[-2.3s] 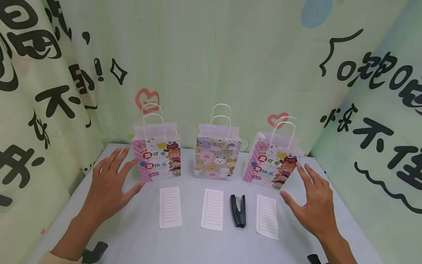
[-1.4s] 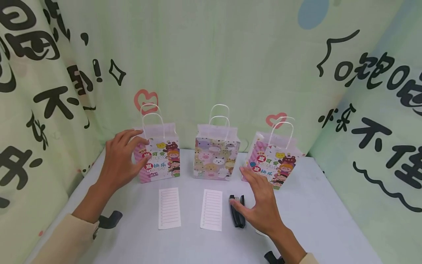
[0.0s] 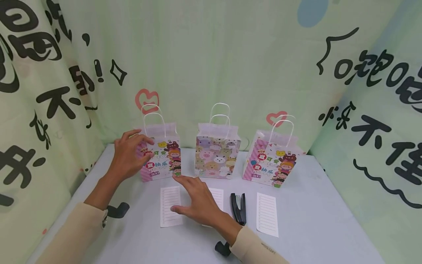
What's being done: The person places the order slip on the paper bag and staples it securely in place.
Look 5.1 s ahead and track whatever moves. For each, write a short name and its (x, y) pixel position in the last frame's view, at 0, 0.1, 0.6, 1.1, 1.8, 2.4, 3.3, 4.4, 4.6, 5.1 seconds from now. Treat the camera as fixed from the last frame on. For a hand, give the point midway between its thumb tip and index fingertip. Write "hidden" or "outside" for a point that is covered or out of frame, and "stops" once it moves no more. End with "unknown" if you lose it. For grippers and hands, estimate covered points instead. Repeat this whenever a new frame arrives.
white lined order slip: (171, 207) (171, 207) (171, 207) (171, 206) (173, 202) (169, 175) (157, 159) (158, 153) stops
right hand: (179, 190) (177, 191) (175, 195) (175, 196) (179, 190) (173, 168) (167, 154) (202, 166) (212, 170) (233, 184)

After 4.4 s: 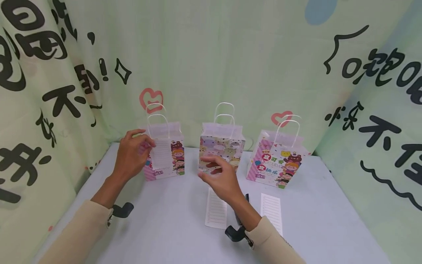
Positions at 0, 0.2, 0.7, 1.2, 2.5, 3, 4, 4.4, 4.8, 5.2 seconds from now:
black stapler: (244, 209) (244, 209) (244, 209) (244, 209) (239, 198) (234, 194) (226, 187) (210, 177) (193, 163) (177, 144)
right hand: (206, 165) (216, 170) (237, 185) (244, 196) (243, 194) (237, 189) (228, 186) (210, 177) (194, 165) (178, 148)

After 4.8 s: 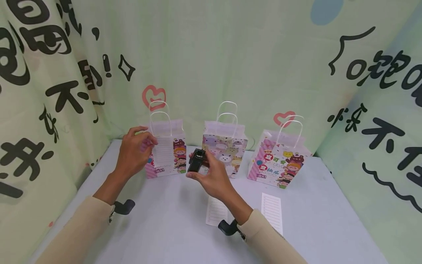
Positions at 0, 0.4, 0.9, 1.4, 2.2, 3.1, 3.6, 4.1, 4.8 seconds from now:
black stapler: (196, 161) (182, 142) (166, 130) (165, 130) (166, 130) (189, 130) (208, 148) (225, 165) (241, 186)
right hand: (196, 163) (180, 146) (166, 135) (165, 134) (165, 135) (187, 132) (210, 151) (226, 163) (241, 184)

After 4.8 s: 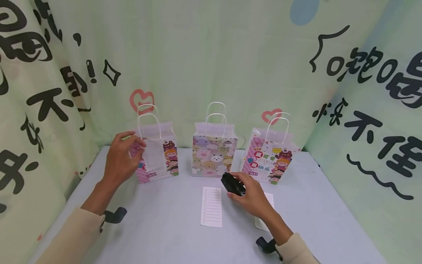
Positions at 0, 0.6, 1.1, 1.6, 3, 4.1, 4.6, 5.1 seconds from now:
white lined order slip: (212, 207) (212, 207) (212, 207) (212, 207) (215, 205) (217, 180) (216, 163) (213, 156)
black stapler: (233, 185) (238, 191) (239, 196) (239, 198) stops
left hand: (150, 148) (150, 141) (192, 142) (209, 142) stops
right hand: (234, 183) (239, 189) (239, 194) (238, 194) (217, 198) (222, 177) (222, 159) (222, 151)

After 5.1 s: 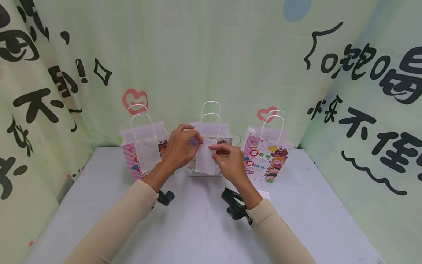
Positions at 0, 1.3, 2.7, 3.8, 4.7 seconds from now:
black stapler: (234, 200) (234, 200) (232, 191) (222, 136) (212, 134)
right hand: (217, 151) (234, 177) (233, 191) (221, 140) (212, 138)

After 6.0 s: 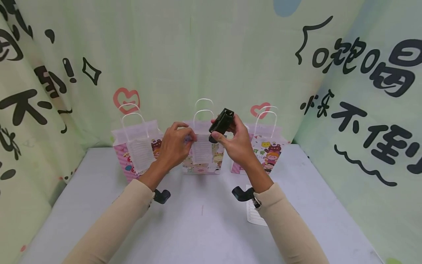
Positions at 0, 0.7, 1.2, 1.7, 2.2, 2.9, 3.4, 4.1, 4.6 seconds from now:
black stapler: (222, 124) (238, 142) (253, 157) (278, 178) (290, 195) (291, 202) (290, 202) (293, 204) (293, 204)
left hand: (201, 140) (200, 140) (200, 140) (201, 139) (201, 139) (200, 136) (224, 139) (253, 142) (260, 141)
right hand: (221, 125) (238, 140) (256, 154) (277, 174) (290, 193) (290, 199) (289, 199) (272, 193) (264, 198)

